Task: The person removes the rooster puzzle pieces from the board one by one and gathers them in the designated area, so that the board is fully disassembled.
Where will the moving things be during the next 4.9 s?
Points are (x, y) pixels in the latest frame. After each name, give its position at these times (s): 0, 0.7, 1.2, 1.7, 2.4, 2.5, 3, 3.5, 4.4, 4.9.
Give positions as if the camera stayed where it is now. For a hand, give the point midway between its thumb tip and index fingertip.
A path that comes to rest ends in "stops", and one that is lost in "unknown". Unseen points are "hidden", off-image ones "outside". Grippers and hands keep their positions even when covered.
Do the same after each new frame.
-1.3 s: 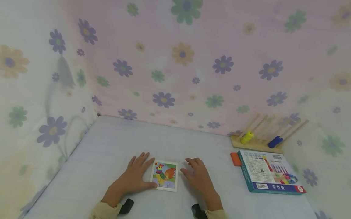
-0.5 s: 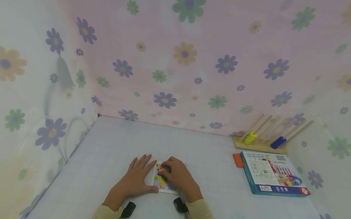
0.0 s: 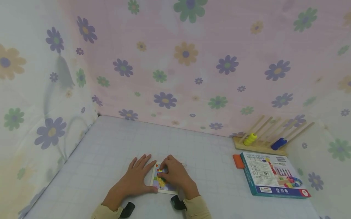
rooster head puzzle piece: (159, 168) (160, 168) (161, 168) (161, 167) (165, 144) stops
right hand: (162, 173) (161, 170) (161, 169) (163, 167) (168, 144) (168, 142) (167, 141) (168, 141) (170, 163) (170, 172)

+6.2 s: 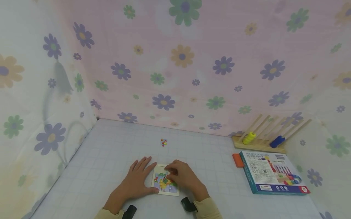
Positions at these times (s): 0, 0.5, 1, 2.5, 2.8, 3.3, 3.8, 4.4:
blue and green puzzle piece: (167, 170) (167, 172) (166, 173) (173, 144) stops
right hand: (168, 174) (165, 177) (164, 179) (179, 145) stops

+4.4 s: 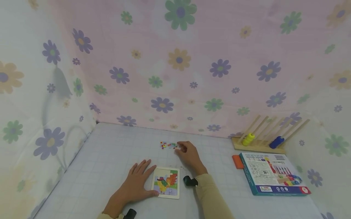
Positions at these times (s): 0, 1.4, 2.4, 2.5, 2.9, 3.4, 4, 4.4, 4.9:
right hand: (179, 148) (177, 178) (178, 177) (177, 178) (176, 176) (176, 177) stops

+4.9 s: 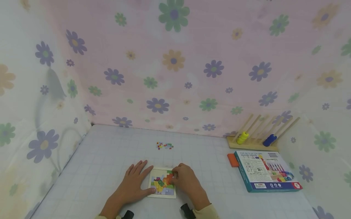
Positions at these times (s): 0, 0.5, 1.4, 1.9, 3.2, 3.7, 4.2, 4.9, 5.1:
green and orange puzzle piece: (171, 174) (171, 174) (171, 174) (171, 174) (171, 174) (172, 171) (178, 161) (178, 148) (177, 147)
right hand: (174, 178) (173, 178) (173, 177) (172, 179) (174, 176) (176, 172) (182, 161) (181, 148) (181, 148)

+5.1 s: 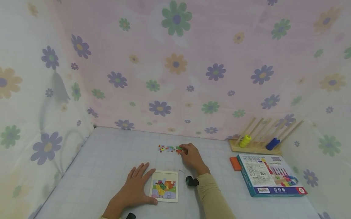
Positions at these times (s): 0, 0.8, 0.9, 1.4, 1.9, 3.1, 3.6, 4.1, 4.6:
right hand: (183, 150) (184, 153) (183, 155) (169, 173) (161, 188) (161, 189) (161, 189) (162, 185) (162, 185)

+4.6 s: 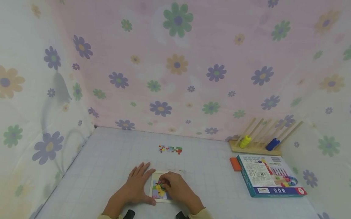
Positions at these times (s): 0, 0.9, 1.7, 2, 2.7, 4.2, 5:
rooster chest puzzle piece: (157, 184) (157, 184) (157, 183) (157, 183) (159, 181) (163, 158) (162, 158)
right hand: (163, 185) (164, 185) (163, 183) (163, 183) (165, 180) (169, 159) (169, 157)

